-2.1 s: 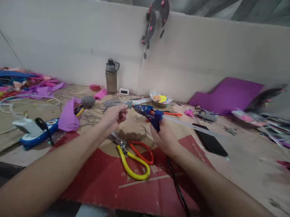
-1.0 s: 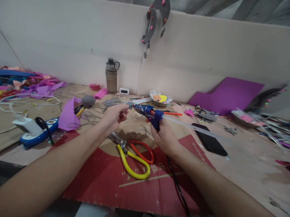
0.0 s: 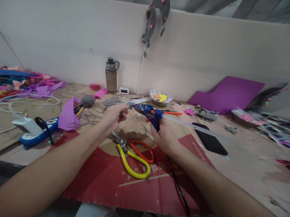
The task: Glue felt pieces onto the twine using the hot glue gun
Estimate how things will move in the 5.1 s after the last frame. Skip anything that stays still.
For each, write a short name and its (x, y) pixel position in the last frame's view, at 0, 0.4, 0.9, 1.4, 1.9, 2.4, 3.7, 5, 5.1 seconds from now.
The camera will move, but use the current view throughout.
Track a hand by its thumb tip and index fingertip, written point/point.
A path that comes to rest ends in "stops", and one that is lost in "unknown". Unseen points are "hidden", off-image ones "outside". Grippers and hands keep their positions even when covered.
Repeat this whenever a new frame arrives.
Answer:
blue hot glue gun: (151, 112) (151, 112) (151, 112) (151, 113) (159, 112) hidden (167, 122) stops
small gray felt star: (130, 105) (131, 105) (130, 105) (130, 105) (129, 104) (138, 111) (134, 112) (137, 110) (138, 110)
left hand: (129, 107)/(127, 109) (130, 107)/(127, 109) (130, 107)/(127, 109) (129, 107)/(126, 109) (128, 105)/(127, 108) (136, 112)/(134, 115) (133, 110)/(131, 109) (136, 109)/(134, 109) (137, 110)/(135, 108)
right hand: (151, 124)/(148, 119) (151, 124)/(148, 118) (151, 124)/(148, 118) (151, 124)/(148, 119) (157, 122)/(157, 121) (149, 114)/(148, 112) (139, 106)/(138, 113) (146, 105)/(141, 111) (145, 106)/(142, 112)

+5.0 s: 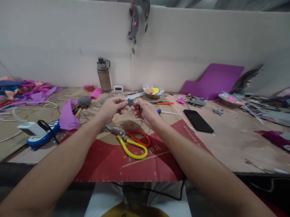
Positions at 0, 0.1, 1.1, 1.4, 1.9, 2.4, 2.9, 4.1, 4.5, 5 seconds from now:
left hand: (129, 102)/(128, 103) (130, 103)/(129, 102) (128, 104)/(128, 99) (129, 104)/(127, 100) (127, 106)/(125, 103) (126, 108)/(124, 106) (127, 107)/(124, 106) (131, 105)/(128, 107) (132, 109)/(130, 109) (131, 110)/(128, 111)
right hand: (138, 98)/(135, 104) (136, 99)/(135, 105) (134, 103)/(134, 103) (139, 100)/(136, 101) (137, 106)/(134, 104) (136, 106)/(136, 105) (139, 106)/(139, 104) (134, 108)/(133, 108) (134, 107)/(135, 110) (134, 104)/(136, 107)

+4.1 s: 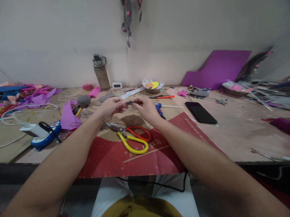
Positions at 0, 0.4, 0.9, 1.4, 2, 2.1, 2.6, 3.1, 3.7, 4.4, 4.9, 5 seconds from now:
small gray felt star: (129, 103) (130, 102) (131, 104) (130, 104) (129, 101) (127, 100) (122, 112) hidden hidden hidden hidden hidden
thin twine strand: (138, 115) (138, 114) (139, 115) (139, 115) (138, 115) (139, 116) (133, 111) (129, 111) (128, 113) hidden hidden hidden
left hand: (129, 101)/(127, 104) (130, 105)/(128, 105) (129, 106)/(126, 108) (128, 105)/(125, 108) (131, 103)/(128, 105) (129, 103)/(126, 105) (125, 111)/(121, 111) (132, 104)/(130, 103) (131, 107)/(128, 100) (130, 107)/(129, 103) (130, 106)/(128, 102) (129, 102)/(127, 100)
right hand: (132, 104)/(131, 104) (132, 103)/(133, 106) (132, 100)/(134, 103) (135, 100)/(135, 103) (135, 102)/(134, 103) (138, 104)/(134, 102) (132, 103)/(133, 105) (130, 103)/(129, 104) (129, 108)/(132, 109) (126, 106)/(132, 106) (128, 105)/(131, 109) (127, 107)/(129, 111)

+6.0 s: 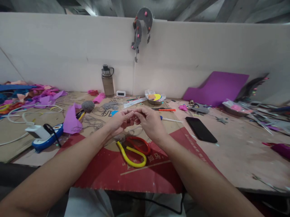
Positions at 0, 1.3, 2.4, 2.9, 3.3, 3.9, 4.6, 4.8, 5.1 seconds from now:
left hand: (136, 113)/(138, 114) (135, 118)/(134, 116) (138, 116)/(133, 119) (134, 109)/(134, 113) (136, 113)/(134, 115) (135, 113)/(134, 116) (138, 114)/(135, 118) (137, 111)/(133, 118) (135, 110)/(134, 114)
right hand: (135, 113)/(132, 115) (137, 117)/(134, 121) (133, 115)/(136, 110) (137, 109)/(135, 112) (136, 111)/(134, 112) (135, 112)/(134, 111) (135, 113)/(135, 111) (138, 109)/(132, 109) (138, 109)/(136, 107)

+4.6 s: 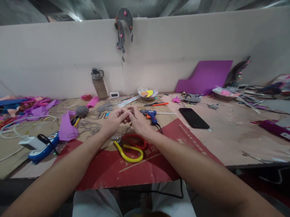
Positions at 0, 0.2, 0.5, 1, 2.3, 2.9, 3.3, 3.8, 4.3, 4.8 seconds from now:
small gray felt star: hidden hidden hidden hidden hidden (116, 125) (117, 122) (124, 116) stops
thin twine strand: hidden hidden (129, 126) (132, 125) (135, 125) (130, 127) (132, 126) (135, 127) stops
left hand: (129, 112)/(128, 117) (127, 109)/(124, 117) (126, 109)/(125, 113) (127, 112)/(126, 116) (126, 114)/(124, 118) (118, 112)/(117, 113) (118, 125)/(116, 123) (125, 116)/(124, 115) (126, 117)/(123, 117) (126, 115)/(123, 116)
right hand: (127, 112)/(127, 110) (128, 107)/(123, 108) (128, 107)/(126, 106) (129, 106)/(128, 113) (128, 109)/(130, 112) (127, 109)/(126, 124) (126, 113)/(127, 119) (128, 113)/(130, 118) (129, 114)/(128, 116) (132, 110)/(132, 113)

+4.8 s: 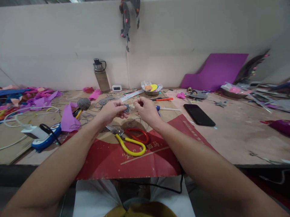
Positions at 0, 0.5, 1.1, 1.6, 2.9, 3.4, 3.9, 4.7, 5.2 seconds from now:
small gray felt star: (127, 108) (125, 105) (97, 93) (97, 95) (106, 94) (106, 95) (107, 95) (109, 94) (108, 92)
scissors with yellow and red handles: (127, 137) (127, 137) (121, 137) (131, 104) (135, 109) stops
thin twine strand: (137, 119) (136, 119) (125, 123) stops
left hand: (129, 107)/(125, 109) (127, 105)/(124, 106) (107, 94)/(104, 94) (109, 94)/(105, 95) (112, 97)/(109, 96) (112, 98)/(107, 97) (112, 98)/(108, 96) stops
right hand: (135, 103)/(135, 106) (132, 104)/(133, 107) (138, 144)/(128, 137) (131, 118)/(123, 96) (138, 111)/(135, 105) (139, 111)/(135, 104) (138, 111)/(135, 105) (139, 112)/(134, 106) (138, 111)/(135, 102)

